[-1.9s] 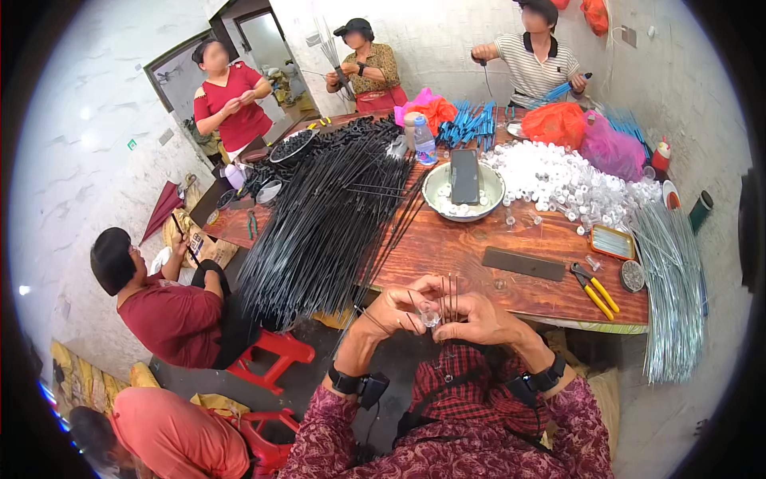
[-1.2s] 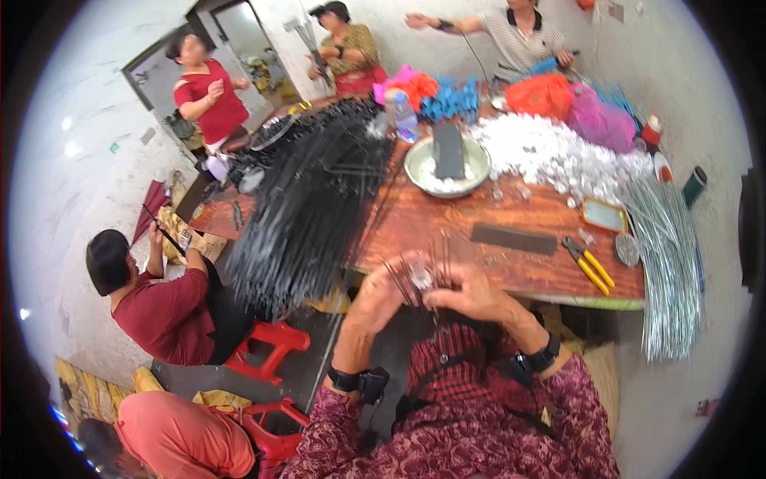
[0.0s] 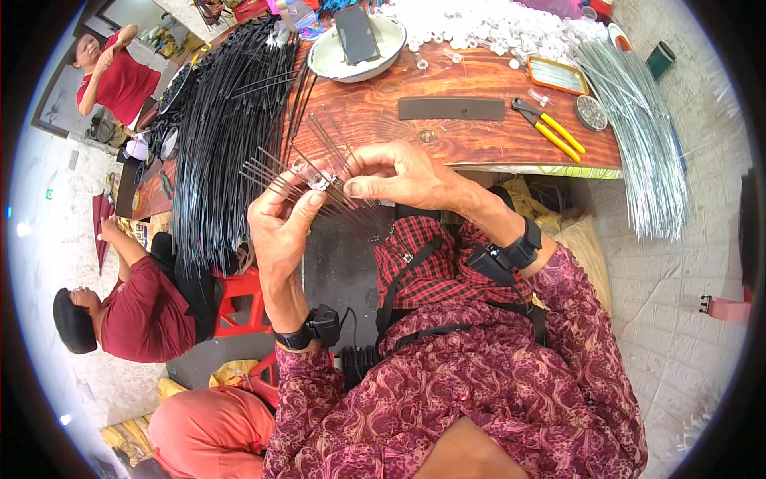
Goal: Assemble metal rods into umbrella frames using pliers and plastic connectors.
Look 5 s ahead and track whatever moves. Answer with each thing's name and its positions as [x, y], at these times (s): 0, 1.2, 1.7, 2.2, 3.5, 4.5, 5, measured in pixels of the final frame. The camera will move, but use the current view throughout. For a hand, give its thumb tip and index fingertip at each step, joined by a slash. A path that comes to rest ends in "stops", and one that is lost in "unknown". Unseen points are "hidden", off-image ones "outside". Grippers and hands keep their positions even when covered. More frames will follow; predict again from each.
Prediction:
metal umbrella rib bundle with clear plastic hub: [327, 187] [330, 185] [331, 186] [329, 182] [337, 189] [342, 167] [341, 172]
left hand: [323, 195]/[315, 165] [329, 197]/[321, 162] [324, 194]/[322, 164] [325, 190]/[315, 164] [336, 187]/[336, 161] [329, 180]/[315, 139] [371, 206]/[317, 134]
right hand: [351, 187]/[346, 185] [352, 188]/[353, 194] [357, 188]/[356, 191] [353, 182]/[355, 178] [356, 186]/[355, 180] [365, 176]/[360, 170] [364, 182]/[364, 178]

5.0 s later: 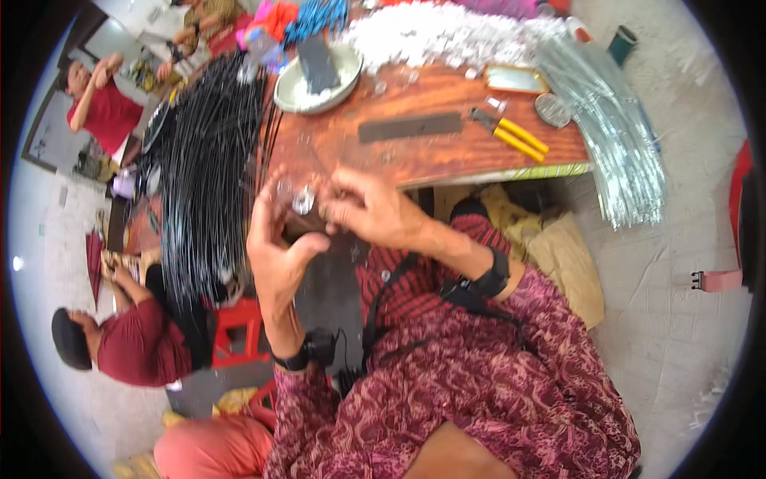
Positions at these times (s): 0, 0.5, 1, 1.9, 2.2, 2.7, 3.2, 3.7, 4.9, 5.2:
metal umbrella rib bundle with clear plastic hub: [305, 202] [296, 191] [300, 168] [300, 196] [294, 195] [290, 208] [279, 205] [297, 207] [293, 236] [292, 234]
left hand: [333, 231]/[281, 170] [297, 195]/[276, 165] [302, 163]/[292, 147] [304, 198]/[293, 167] [302, 204]/[292, 171] [297, 214]/[292, 183] [290, 210]/[278, 180] [303, 209]/[297, 182] [245, 198]/[250, 181] [241, 197]/[245, 183]
right hand: [328, 210]/[328, 206] [315, 200]/[315, 201] [314, 176]/[314, 172] [319, 201]/[332, 194] [315, 204]/[323, 192] [311, 222]/[334, 216] [303, 216]/[322, 208] [322, 237]/[331, 209] [336, 343]/[306, 309] [327, 342]/[304, 304]

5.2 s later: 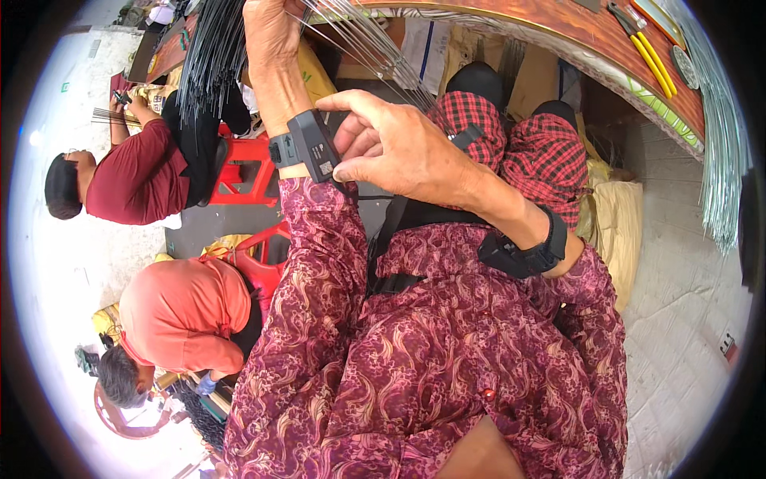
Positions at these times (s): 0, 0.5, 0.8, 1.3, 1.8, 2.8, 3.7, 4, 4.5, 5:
metal umbrella rib bundle with clear plastic hub: [345, 26] [349, 26] [355, 23] [355, 19] [353, 12] outside outside outside outside outside
right hand: [344, 171]/[329, 110] [337, 162]/[322, 103] stops

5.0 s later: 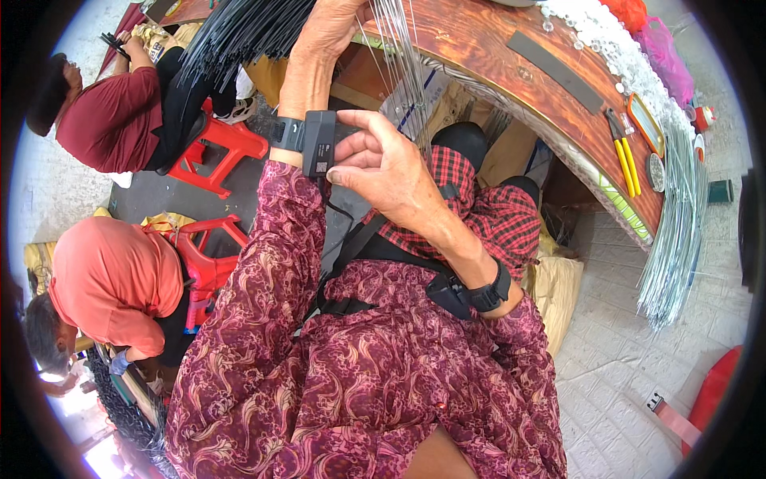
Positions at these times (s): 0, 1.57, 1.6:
metal umbrella rib bundle with clear plastic hub: [393, 30] [376, 38] [376, 40]
right hand: [336, 176]/[342, 124] [660, 137]/[661, 138] [659, 136]/[660, 138]

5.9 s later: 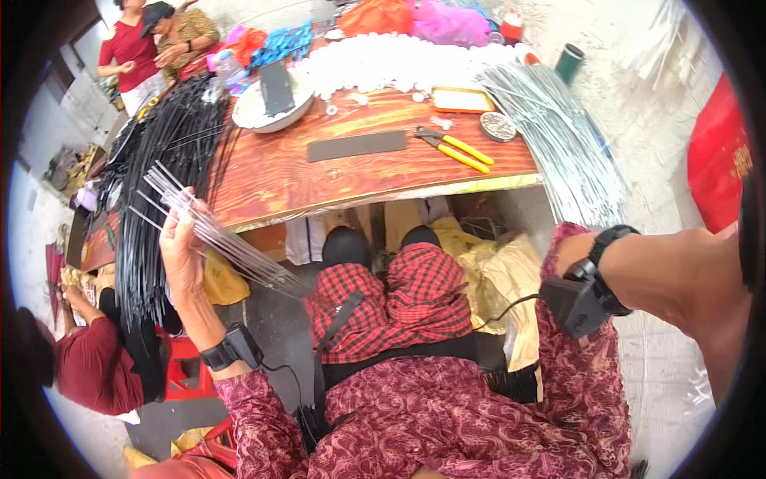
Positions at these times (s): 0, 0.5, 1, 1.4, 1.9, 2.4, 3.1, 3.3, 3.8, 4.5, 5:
metal umbrella rib bundle with clear plastic hub: [209, 230] [210, 229] [241, 206] [229, 221] [235, 235] [236, 244] [220, 230] [230, 212] [215, 218] stops
left hand: [189, 213]/[191, 190] [189, 216]/[189, 192] [212, 179]/[219, 156] [190, 199]/[195, 175] [186, 207]/[187, 181] [187, 215]/[189, 188] [205, 223]/[208, 203] [216, 202]/[219, 179] [204, 206]/[207, 184] stops

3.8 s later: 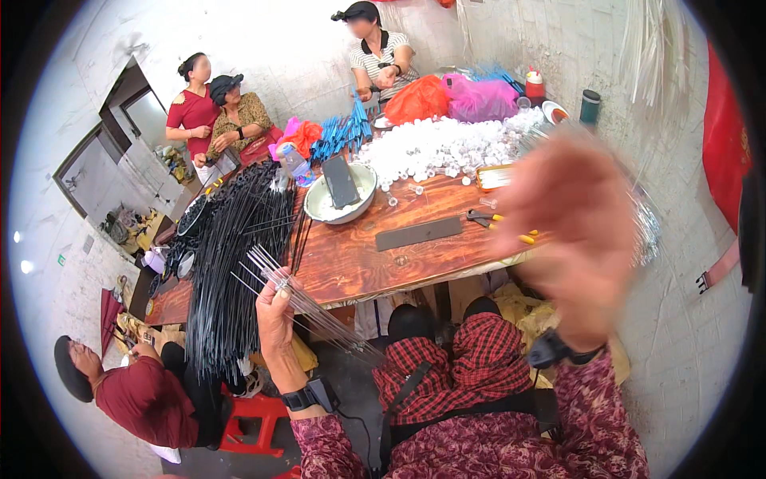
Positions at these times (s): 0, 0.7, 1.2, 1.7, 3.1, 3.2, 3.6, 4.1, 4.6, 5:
metal umbrella rib bundle with clear plastic hub: [297, 299] [299, 300] [303, 299] [302, 293] [308, 294] [310, 291] [309, 293] [307, 294] [314, 283] [316, 284]
left hand: [287, 289]/[287, 270] [288, 288]/[288, 270] [292, 286]/[290, 266] [294, 284]/[294, 265] [302, 286]/[302, 267] [305, 286]/[306, 267] [306, 290]/[307, 273] [305, 291]/[304, 276] [317, 286]/[315, 270] [319, 284]/[318, 269]
right hand: [528, 243]/[542, 146] [700, 261]/[709, 224] [712, 232]/[714, 181] [718, 249]/[718, 191] [509, 237]/[501, 215] [498, 247]/[489, 228] [463, 266]/[455, 258] [456, 258]/[449, 256] stops

